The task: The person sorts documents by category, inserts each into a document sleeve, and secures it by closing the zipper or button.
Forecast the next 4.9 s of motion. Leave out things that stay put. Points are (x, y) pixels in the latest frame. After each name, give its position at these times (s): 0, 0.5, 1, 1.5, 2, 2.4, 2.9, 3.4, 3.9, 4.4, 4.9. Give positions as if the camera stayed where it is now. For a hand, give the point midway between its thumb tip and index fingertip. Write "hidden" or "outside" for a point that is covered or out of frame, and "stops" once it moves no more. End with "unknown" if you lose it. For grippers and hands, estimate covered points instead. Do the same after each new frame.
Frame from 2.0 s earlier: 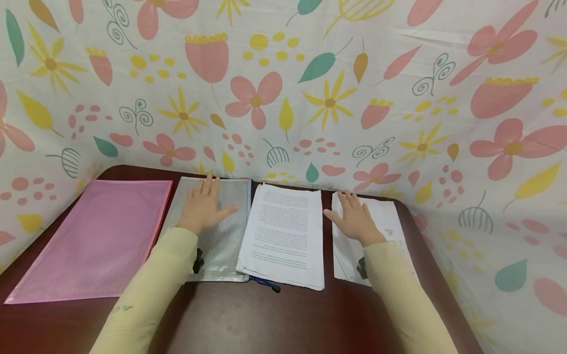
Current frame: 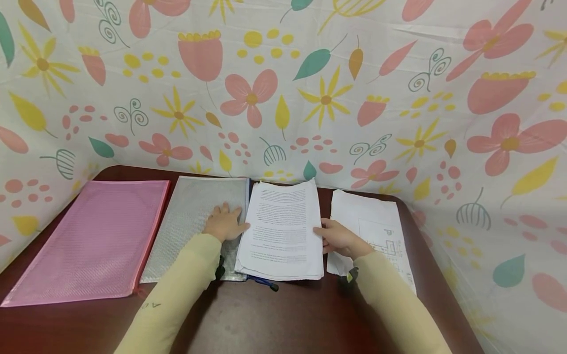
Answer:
stack of printed text pages: (282, 229) (296, 225) (301, 222) (303, 222) (299, 218) (296, 216) (290, 216) (284, 218) (284, 217) (281, 217) (278, 218)
clear mesh sleeve with blue zipper: (200, 226) (200, 226) (203, 225) (213, 225) (218, 226) stops
left hand: (253, 215) (257, 220) (253, 223) (257, 221) (264, 224) (264, 224) (264, 223) (265, 222) stops
right hand: (322, 227) (336, 226) (342, 222) (342, 221) (339, 214) (339, 213) (332, 214) (326, 214) (328, 212) (325, 212) (323, 212)

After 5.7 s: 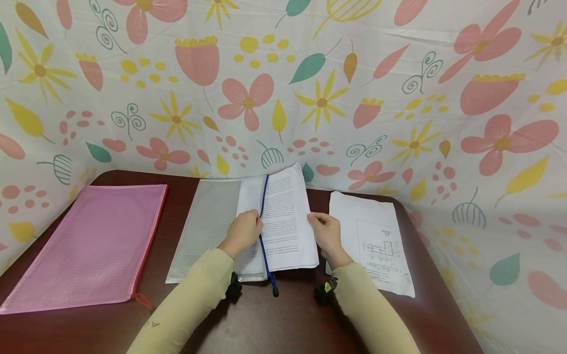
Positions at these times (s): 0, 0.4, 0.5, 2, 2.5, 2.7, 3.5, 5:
stack of printed text pages: (274, 220) (270, 221) (269, 221) (267, 226) (270, 225) (270, 226) (264, 227) (249, 225)
clear mesh sleeve with blue zipper: (222, 228) (226, 228) (227, 228) (226, 229) (228, 229) (228, 229) (227, 230) (237, 228)
right hand: (317, 215) (315, 215) (314, 215) (313, 224) (315, 225) (315, 225) (309, 226) (297, 226)

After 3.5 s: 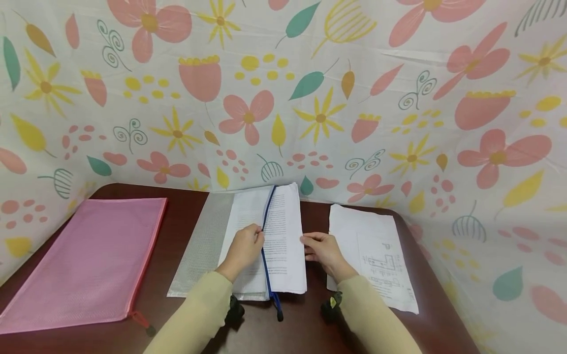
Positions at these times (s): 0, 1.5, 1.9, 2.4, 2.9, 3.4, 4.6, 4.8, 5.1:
stack of printed text pages: (263, 239) (248, 237) (244, 237) (241, 237) (241, 238) (241, 238) (239, 243) stops
clear mesh sleeve with blue zipper: (227, 242) (237, 240) (238, 239) (241, 238) (241, 239) (242, 239) (240, 245) stops
left hand: (271, 231) (278, 230) (279, 229) stops
right hand: (309, 238) (297, 238) (292, 238) (289, 238) (295, 235) (288, 275) (296, 298) (296, 296) (296, 293)

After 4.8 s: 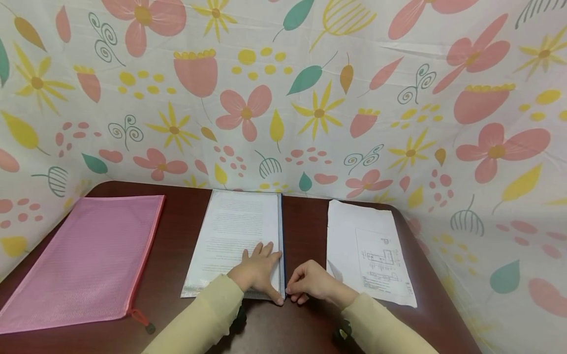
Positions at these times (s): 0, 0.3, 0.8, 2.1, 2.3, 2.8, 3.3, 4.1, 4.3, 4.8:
right hand: (296, 292) (295, 289) (295, 279) (293, 257) (293, 254) (293, 247) (293, 239) (293, 230) stops

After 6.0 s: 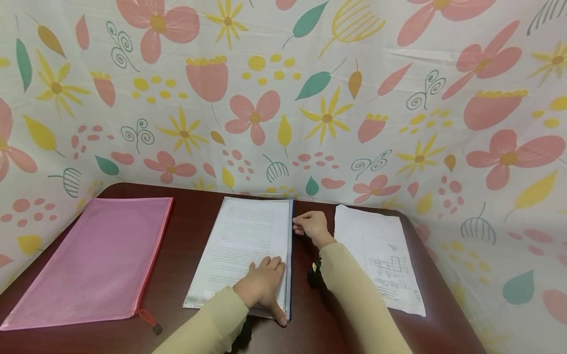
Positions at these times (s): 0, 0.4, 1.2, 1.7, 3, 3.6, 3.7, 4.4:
stack of printed text pages: (245, 251) (245, 251) (245, 251) (245, 251) (250, 252) (260, 248) (263, 247) (278, 246)
clear mesh sleeve with blue zipper: (246, 253) (246, 253) (246, 252) (247, 252) (250, 252) (263, 248) (265, 247) (281, 248)
right hand: (304, 220) (304, 214) (304, 204) (305, 196) (312, 223) (354, 238) (367, 243) (405, 258)

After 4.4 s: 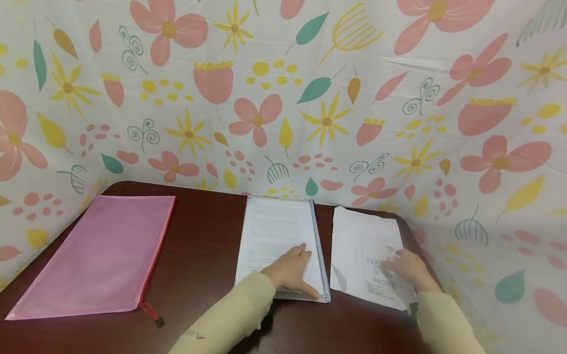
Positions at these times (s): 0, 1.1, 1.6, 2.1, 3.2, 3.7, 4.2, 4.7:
white sheet with technical drawing: (369, 255) (371, 254) (372, 255) hidden (374, 242) (369, 244) (364, 244) (356, 245)
pink mesh sleeve with red zipper: (103, 255) (103, 255) (104, 255) (112, 252) (168, 242) (187, 241) (208, 241) (222, 242)
left hand: (323, 272) (210, 234) (170, 250) (167, 246) (210, 235) (227, 235) (247, 237) (260, 241)
right hand: (400, 257) (400, 271) (412, 262) unknown

